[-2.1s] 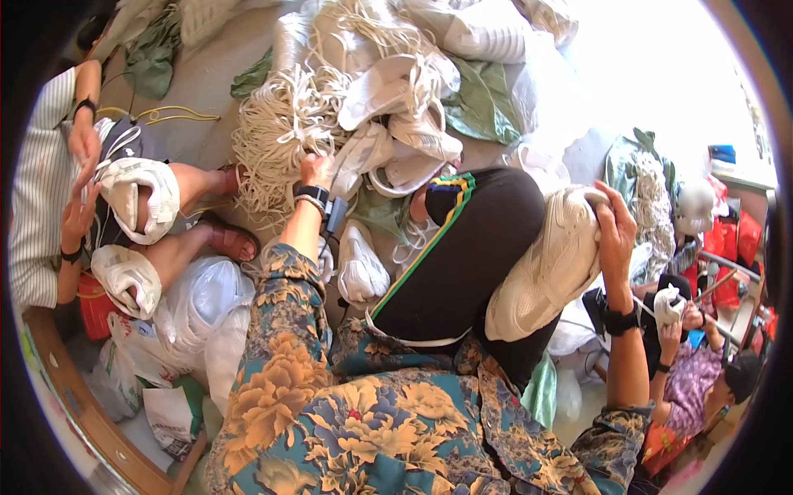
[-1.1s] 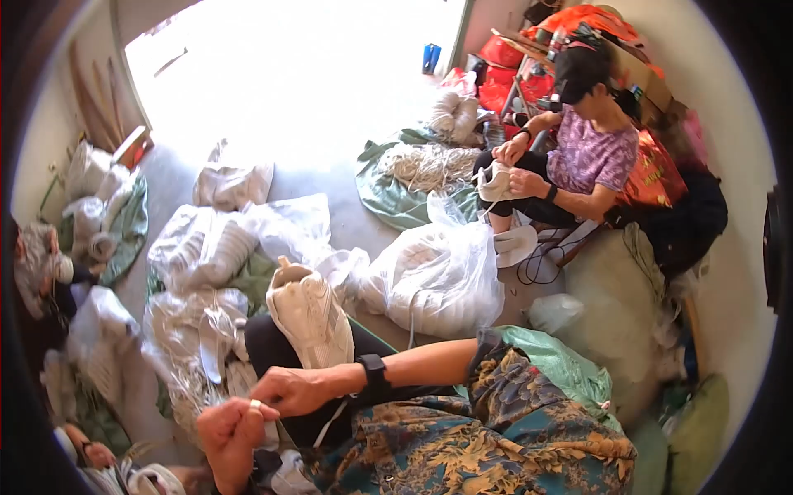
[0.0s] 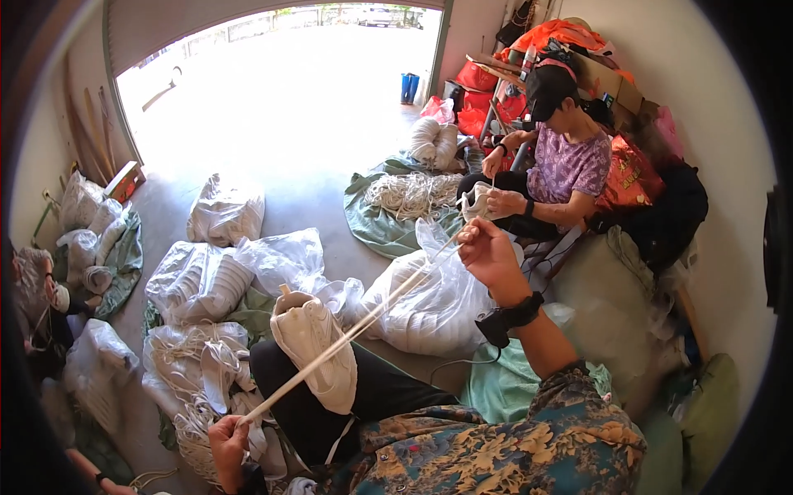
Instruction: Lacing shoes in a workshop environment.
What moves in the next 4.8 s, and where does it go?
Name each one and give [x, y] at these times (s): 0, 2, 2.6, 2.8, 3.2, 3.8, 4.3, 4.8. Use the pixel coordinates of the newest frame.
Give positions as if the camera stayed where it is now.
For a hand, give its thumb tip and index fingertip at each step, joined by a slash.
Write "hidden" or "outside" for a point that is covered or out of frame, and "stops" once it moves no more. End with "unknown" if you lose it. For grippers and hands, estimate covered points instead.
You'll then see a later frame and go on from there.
white flat shoelace: [353, 332] [337, 369] [330, 339] [331, 341] [340, 352] stops
left hand: [246, 420]/[251, 423] [330, 383]/[335, 396] [352, 370]/[347, 388] [322, 356]/[330, 372] [325, 351]/[331, 368] stops
right hand: [478, 215]/[477, 224] [362, 367]/[362, 367] [309, 288]/[309, 286] [345, 318]/[343, 317] [350, 342]/[350, 340] [346, 341]/[350, 339] stops

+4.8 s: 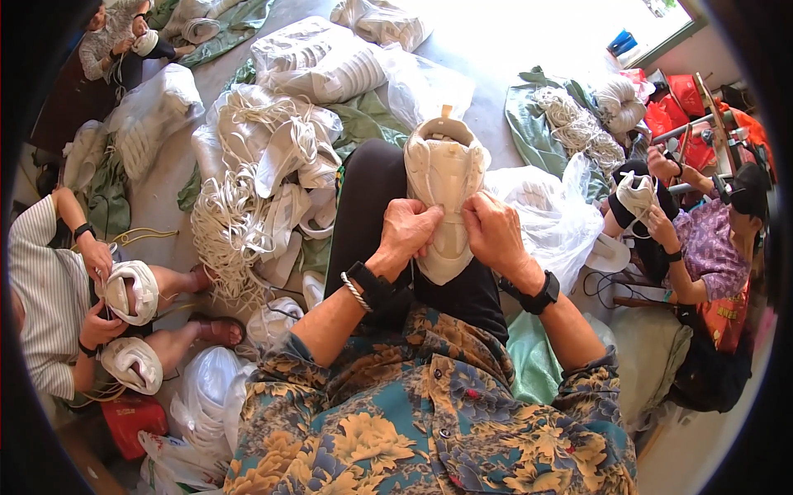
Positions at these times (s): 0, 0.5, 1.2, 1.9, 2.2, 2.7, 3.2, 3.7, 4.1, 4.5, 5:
left hand: [440, 207]/[433, 228] [438, 209]/[432, 229] [442, 206]/[434, 230] [440, 203]/[433, 226] [438, 203]/[433, 224] [443, 203]/[433, 221] [437, 207]/[432, 223] [441, 206]/[434, 202] [407, 214]/[407, 210] [229, 240]/[225, 239] [357, 186]/[378, 190]
right hand: [469, 209]/[474, 210] [464, 211]/[468, 211] [464, 212]/[469, 214] [463, 210]/[461, 206] [465, 208]/[462, 205] [469, 201]/[470, 199] [457, 205]/[463, 206] [458, 204]/[461, 205] [506, 210]/[503, 206] [581, 230]/[583, 224] [641, 250]/[641, 234]

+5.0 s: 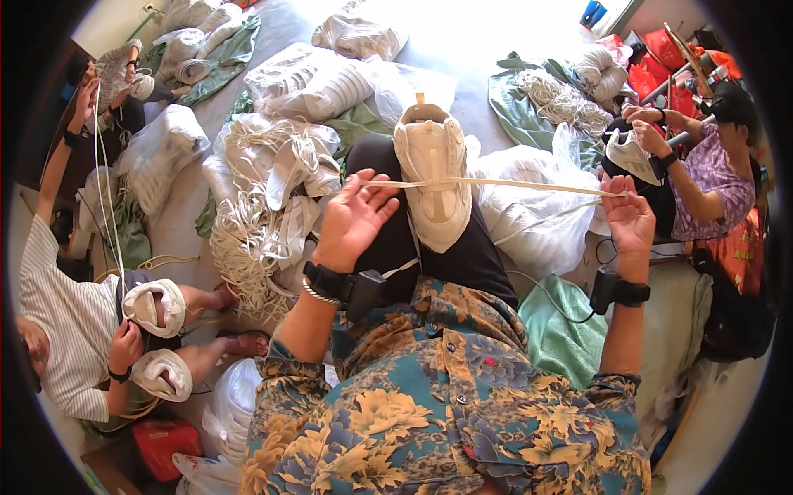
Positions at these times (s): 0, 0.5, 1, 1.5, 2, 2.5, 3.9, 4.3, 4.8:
left hand: [352, 176]/[370, 176] [210, 294]/[212, 304] [205, 346]/[207, 353] [202, 365]/[204, 369] [207, 366]/[208, 366] [303, 224]/[310, 221] [415, 192]/[409, 194] stops
right hand: [631, 193]/[627, 178] [672, 216]/[669, 209] [704, 268]/[703, 270] [703, 316]/[701, 312] [700, 349]/[700, 346] [620, 201]/[613, 200] [459, 188]/[460, 199] [454, 179]/[460, 184] [450, 183]/[459, 184]

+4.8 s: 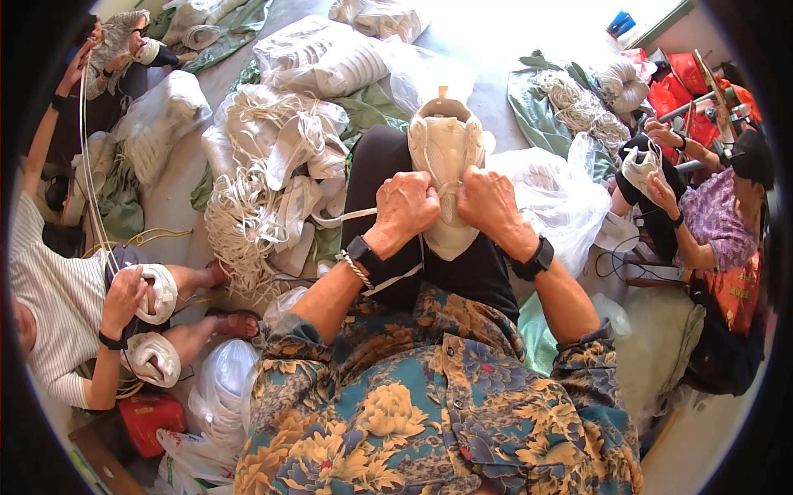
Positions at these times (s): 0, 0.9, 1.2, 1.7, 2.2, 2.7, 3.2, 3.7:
white flat shoelace: [447, 189] [426, 192] [426, 188] [434, 192] [448, 189] [451, 202] [454, 184] [454, 190]
left hand: [429, 188]/[423, 192] [436, 192]/[430, 199] [430, 190]/[425, 185] [426, 194]/[425, 181] [431, 195]/[428, 184] [512, 295]/[504, 299] [453, 189]/[462, 182] [448, 188]/[451, 182]
right hand: [466, 186]/[474, 187] [436, 190]/[435, 173] [448, 185]/[438, 174] [442, 186]/[432, 167] [478, 117]/[476, 113] [475, 177]/[468, 167] [479, 196]/[468, 185] [469, 197]/[466, 188]

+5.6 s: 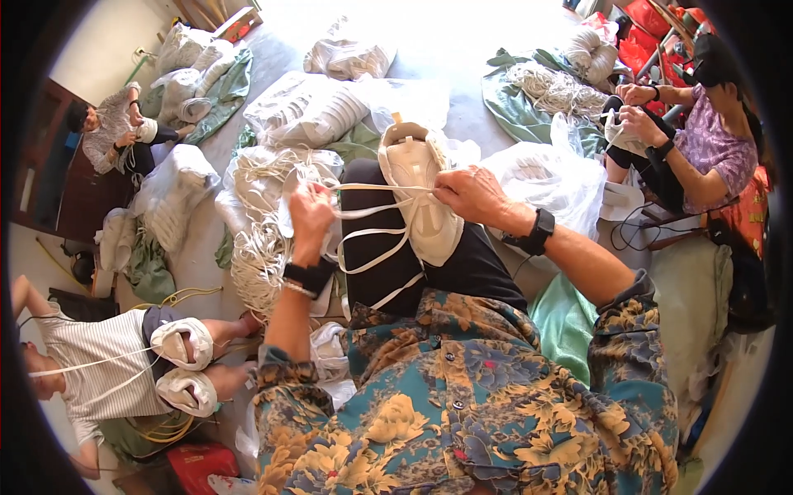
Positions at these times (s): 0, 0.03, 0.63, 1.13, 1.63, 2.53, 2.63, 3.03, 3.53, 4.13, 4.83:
white flat shoelace: [403, 194] [401, 194] [394, 200] [402, 193] [404, 194] [440, 140] [432, 145] [404, 195] [404, 167] [422, 175] [430, 197]
left hand: [330, 187]/[326, 186] [337, 190]/[335, 190] [377, 189]/[375, 196] [365, 176]/[391, 178] [386, 180]/[406, 168] [434, 206]/[425, 198] [413, 168]/[390, 140] [359, 129]/[380, 150] [410, 211]/[411, 208] [430, 223]/[429, 219] [412, 208]/[409, 203]
right hand: [441, 194]/[440, 191] [441, 192]/[441, 190] [417, 171]/[403, 157] [420, 195]/[415, 188] [403, 183]/[403, 185] outside outside [449, 86]/[448, 83] [412, 146]/[421, 165] [420, 94]/[427, 115] [446, 203]/[453, 206]

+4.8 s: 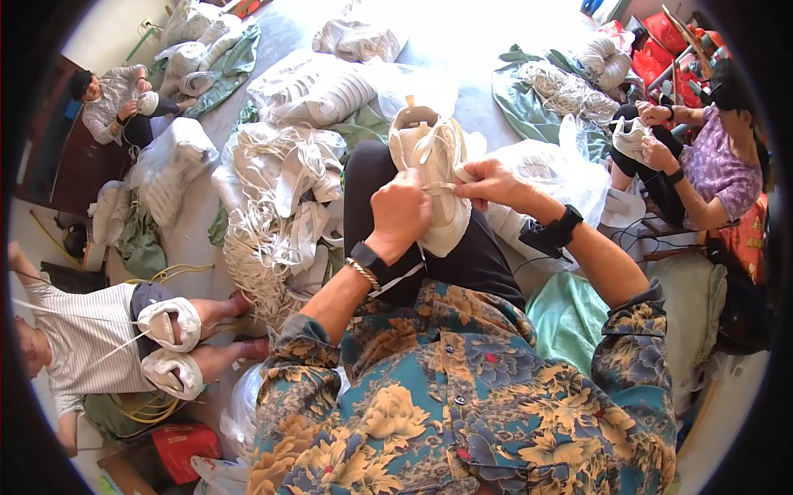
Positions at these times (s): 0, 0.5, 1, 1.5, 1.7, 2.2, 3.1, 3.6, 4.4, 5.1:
white flat shoelace: [439, 184] [437, 185] [438, 186] [440, 179] [433, 145] [421, 135] [404, 161] [427, 178] [440, 183] [439, 182]
left hand: [419, 194]/[417, 190] [416, 202]/[413, 194] [417, 191]/[411, 191] [452, 226]/[454, 218] [469, 250]/[475, 235] [466, 239]/[468, 230] [347, 82]/[368, 94] [232, 192]/[230, 203] [205, 340]/[205, 340] [391, 211]/[399, 219]
right hand: [455, 192]/[462, 196] [458, 181]/[461, 188] [456, 188]/[458, 193] [472, 84]/[459, 106] [440, 12]/[433, 34] outside [427, 199]/[412, 188] [700, 108]/[701, 114] [731, 267]/[729, 263] outside

